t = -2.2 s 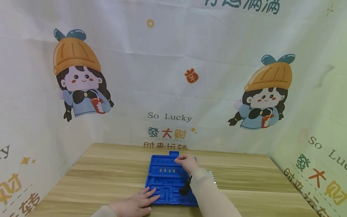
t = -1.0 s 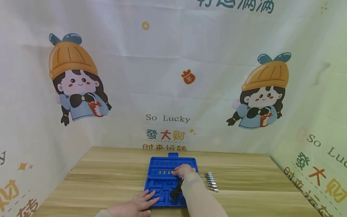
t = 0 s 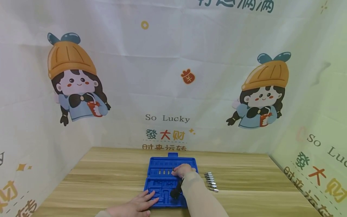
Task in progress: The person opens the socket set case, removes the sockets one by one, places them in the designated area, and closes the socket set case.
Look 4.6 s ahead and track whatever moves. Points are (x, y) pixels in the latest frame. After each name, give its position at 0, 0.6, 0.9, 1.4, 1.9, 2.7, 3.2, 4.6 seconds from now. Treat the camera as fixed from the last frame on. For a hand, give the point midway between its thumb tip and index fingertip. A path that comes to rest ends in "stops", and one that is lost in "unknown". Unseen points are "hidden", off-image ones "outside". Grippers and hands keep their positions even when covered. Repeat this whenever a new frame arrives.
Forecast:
small silver bit socket: (172, 172) (172, 172) (172, 171) (176, 166) (188, 167) (209, 182) (214, 193) hidden
right hand: (169, 168) (169, 167) (169, 165) (172, 162) (183, 163) (205, 177) (209, 187) (192, 166)

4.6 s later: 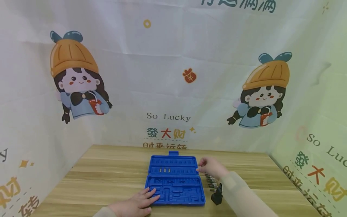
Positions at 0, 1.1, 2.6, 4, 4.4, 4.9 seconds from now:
small silver bit socket: (169, 171) (169, 171) (169, 171) (179, 166) (194, 171) (210, 181)
right hand: (192, 164) (165, 165) (165, 165) (175, 163) (189, 167) (204, 178)

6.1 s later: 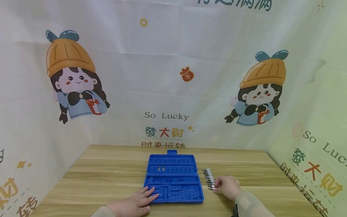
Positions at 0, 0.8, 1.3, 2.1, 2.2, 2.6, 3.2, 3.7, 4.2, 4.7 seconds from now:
right hand: (208, 183) (185, 168) (167, 164) (161, 164) (161, 165) (160, 165) (161, 164) (161, 165) (160, 165) (161, 161)

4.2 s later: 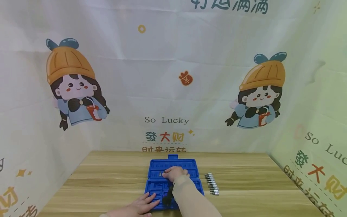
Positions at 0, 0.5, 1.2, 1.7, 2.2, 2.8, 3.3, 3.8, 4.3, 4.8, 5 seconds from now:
small silver bit socket: (163, 174) (165, 170) (182, 173) (204, 182) (216, 195) stops
right hand: (161, 169) (162, 165) (178, 170) (198, 179) (210, 191) (210, 191) (208, 187) (182, 170) (163, 166) (158, 170) (157, 170)

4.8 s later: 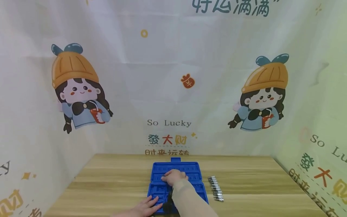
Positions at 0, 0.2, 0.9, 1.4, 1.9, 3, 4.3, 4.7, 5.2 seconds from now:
small silver bit socket: (163, 178) (163, 179) (162, 178) (163, 177) (162, 177) (187, 178) (221, 203) stops
right hand: (160, 173) (160, 173) (163, 172) (161, 173) (159, 172) (183, 175) (215, 198) (216, 197) (212, 188)

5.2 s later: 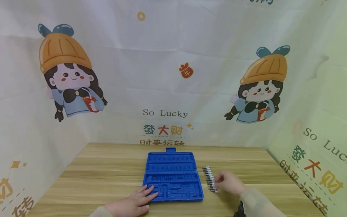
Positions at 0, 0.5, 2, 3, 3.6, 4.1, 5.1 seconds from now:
blue plastic socket case: (172, 174) (172, 174) (171, 176) (174, 183) (174, 186) (174, 186) hidden
left hand: (152, 194) (152, 194) (154, 190) (147, 167) (152, 189) (158, 180) unknown
right hand: (207, 178) (188, 150) (190, 147) (191, 166) (191, 188) (190, 189) unknown

